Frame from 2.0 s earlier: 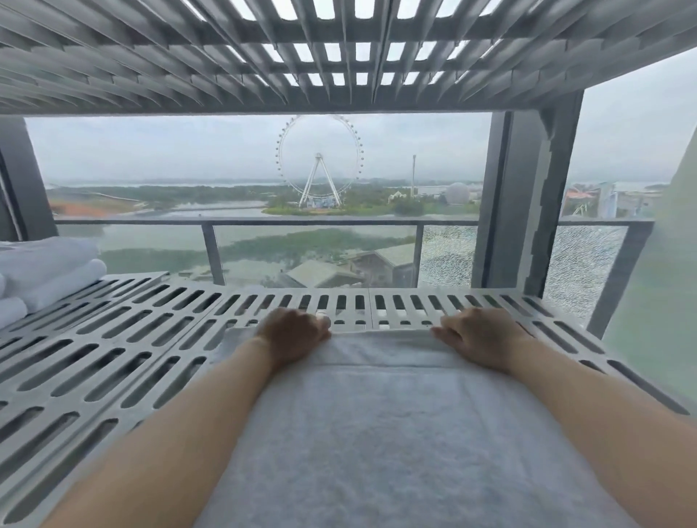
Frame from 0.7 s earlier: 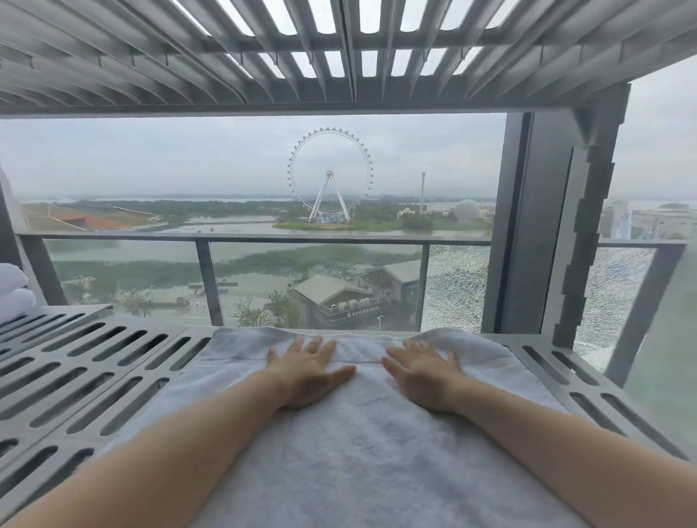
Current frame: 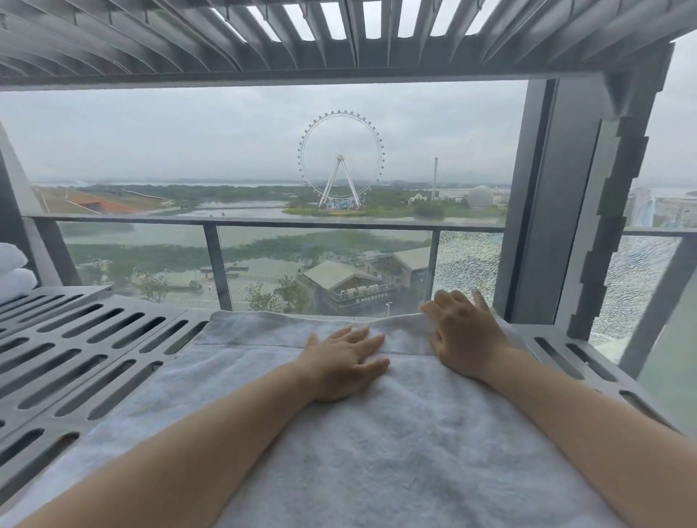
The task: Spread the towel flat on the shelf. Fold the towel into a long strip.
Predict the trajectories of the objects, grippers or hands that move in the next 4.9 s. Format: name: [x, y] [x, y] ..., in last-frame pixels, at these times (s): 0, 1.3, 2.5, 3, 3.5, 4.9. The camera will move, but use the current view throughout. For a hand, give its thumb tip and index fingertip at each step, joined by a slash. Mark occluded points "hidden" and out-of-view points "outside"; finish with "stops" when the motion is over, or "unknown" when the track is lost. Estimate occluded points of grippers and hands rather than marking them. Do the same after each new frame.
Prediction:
white towel: [376, 419] [371, 418] [333, 498] [319, 481] [302, 507] outside
left hand: [387, 360]/[385, 332] [370, 352]/[355, 324] [306, 474]/[305, 406] [268, 519]/[276, 432] outside/[233, 469] unknown
right hand: [435, 329]/[422, 312] [386, 350]/[384, 328] [333, 484]/[344, 416] [278, 518]/[314, 437] outside/[293, 462] unknown

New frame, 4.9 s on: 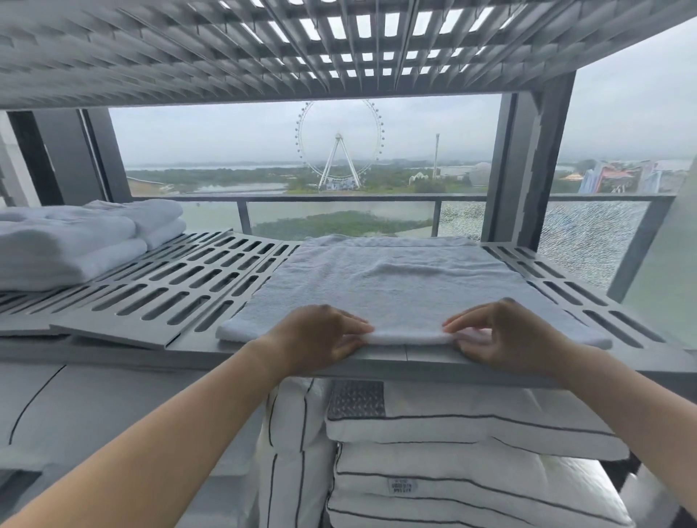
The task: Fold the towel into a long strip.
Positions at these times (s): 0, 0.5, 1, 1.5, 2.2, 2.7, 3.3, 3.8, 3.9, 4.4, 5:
white towel: [397, 281] [399, 271] [389, 265] [396, 266] [397, 271] [393, 279] stops
left hand: [359, 338]/[374, 325] [328, 272]/[349, 273] [339, 244]/[353, 249] [372, 261]/[359, 265] [395, 272]/[392, 261] [398, 295]/[387, 276] [368, 271]/[363, 275] [364, 265]/[352, 264] [382, 259]/[375, 253] [421, 279]/[407, 262] [423, 274]/[417, 264]
right hand: [455, 347]/[443, 333] [460, 273]/[453, 279] [430, 252]/[431, 258] [420, 256]/[434, 267] [404, 263]/[404, 259] [412, 293]/[407, 277] [433, 270]/[438, 274] [432, 266]/[440, 270] [424, 264]/[424, 265] [442, 277]/[441, 262] [434, 280]/[430, 266]

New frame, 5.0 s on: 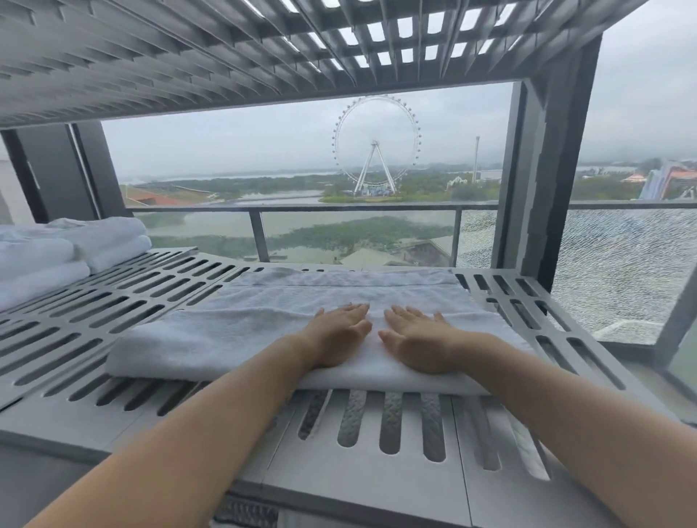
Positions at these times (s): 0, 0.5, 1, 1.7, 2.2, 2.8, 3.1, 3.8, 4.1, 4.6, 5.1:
left hand: [367, 319]/[367, 303] [262, 315]/[265, 308] [241, 299]/[229, 295] [286, 319]/[295, 297] [369, 325]/[376, 302] [351, 328]/[346, 305] [330, 329]/[333, 314] [238, 353]/[243, 326] [239, 353]/[244, 324] [298, 347]/[301, 318] [342, 349]/[336, 321]
right hand: [378, 330]/[384, 307] [269, 332]/[271, 309] [279, 301]/[284, 301] [314, 322]/[325, 301] [372, 328]/[379, 302] [410, 331]/[406, 306] [329, 349]/[325, 319] [252, 359]/[262, 328] [251, 359]/[267, 328] [312, 358]/[318, 328] [383, 355]/[391, 325]

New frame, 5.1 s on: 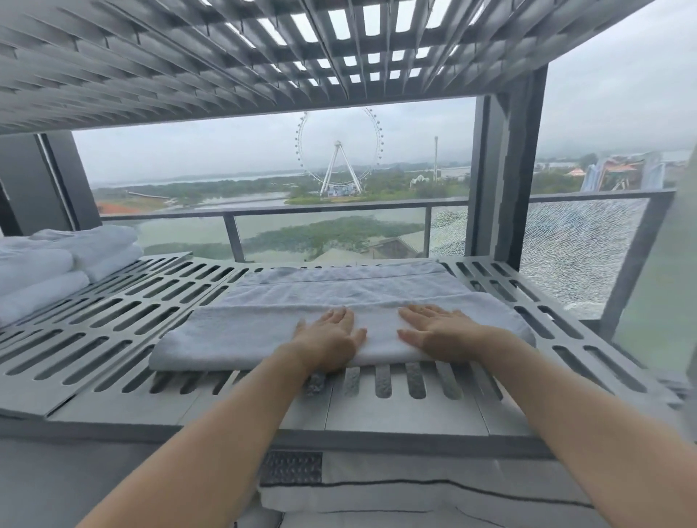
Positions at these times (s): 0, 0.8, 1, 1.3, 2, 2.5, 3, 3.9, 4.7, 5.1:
white towel: [343, 310] [351, 306] [350, 309] [350, 306] [352, 318] [344, 319] [343, 315] [342, 313] [343, 317] [340, 325]
left hand: [361, 329]/[350, 308] [357, 316]/[349, 296] [335, 295]/[334, 295] [319, 296]/[306, 297] [332, 286]/[333, 276] [332, 266]/[334, 258] [330, 268]/[324, 260] [312, 270]/[303, 261] [242, 311]/[274, 306] [230, 336]/[252, 329]
right hand: [396, 331]/[398, 307] [387, 296]/[386, 293] [385, 297]/[397, 298] [387, 291]/[403, 293] [359, 281]/[363, 271] [354, 269]/[356, 258] [355, 267]/[356, 250] [362, 263]/[366, 255] [420, 302]/[394, 308] [409, 310]/[386, 305]

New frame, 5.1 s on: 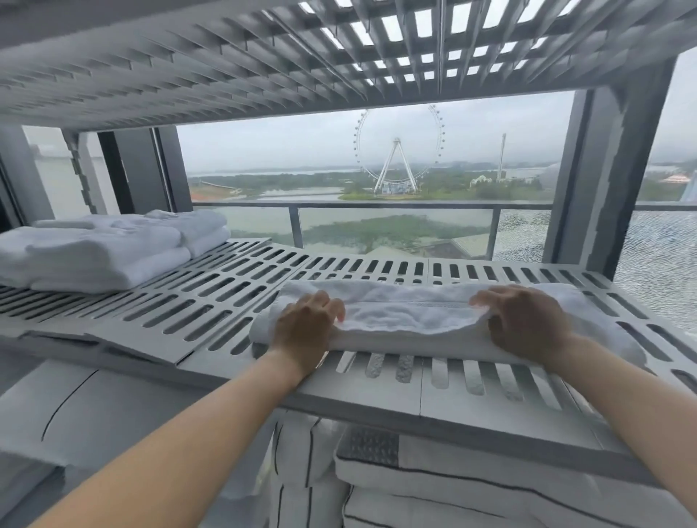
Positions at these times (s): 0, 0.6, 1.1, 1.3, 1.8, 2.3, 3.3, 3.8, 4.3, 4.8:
white towel: [425, 319] [427, 320] [425, 319] [428, 311] [409, 287] [409, 289] [407, 286] [400, 278] stops
left hand: [320, 317]/[339, 313] [290, 308]/[315, 300] [321, 326]/[350, 310] [368, 313]/[397, 298] [365, 292]/[378, 293] [435, 294]/[434, 283] [464, 301]/[458, 280] [408, 294]/[424, 279] [437, 285]/[441, 281] [444, 290]/[454, 289]
right hand: [498, 313]/[471, 304] [457, 329]/[456, 320] [454, 334]/[442, 319] [451, 322]/[439, 309] [438, 295]/[432, 288] [464, 287]/[443, 273] [509, 277]/[490, 272] [491, 286]/[467, 284] [497, 282]/[476, 276] [475, 285]/[464, 285]

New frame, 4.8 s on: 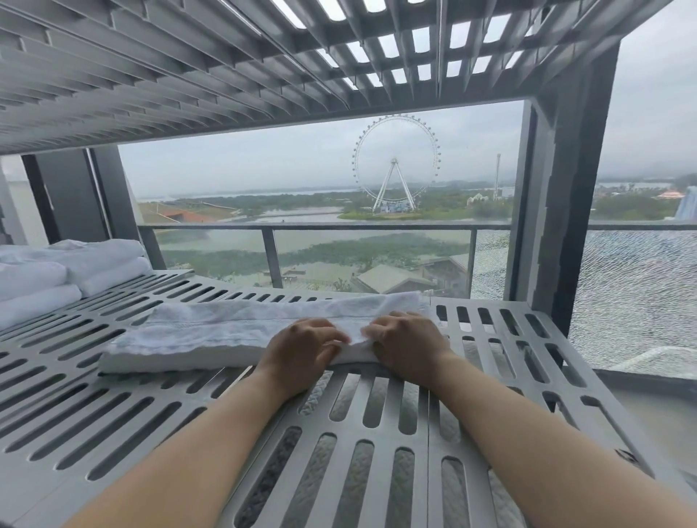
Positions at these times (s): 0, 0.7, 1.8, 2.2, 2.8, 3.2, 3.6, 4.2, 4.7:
white towel: [285, 329] [287, 328] [289, 328] [289, 330] [286, 332] [289, 333] [268, 339] [273, 342] [273, 345]
left hand: [337, 344]/[350, 342] [304, 340]/[335, 330] [200, 339]/[224, 324] [167, 339]/[191, 332] [278, 319]/[291, 311] [276, 336]/[288, 316] [329, 327]/[337, 315] [337, 338]/[333, 318] [286, 322]/[292, 314]
right hand: [377, 337]/[368, 335] [409, 335]/[396, 334] [240, 340]/[235, 324] [245, 341]/[225, 323] [280, 324]/[289, 312] [317, 325]/[340, 307] [336, 331]/[345, 314] [347, 327]/[354, 307] [294, 331]/[295, 314]

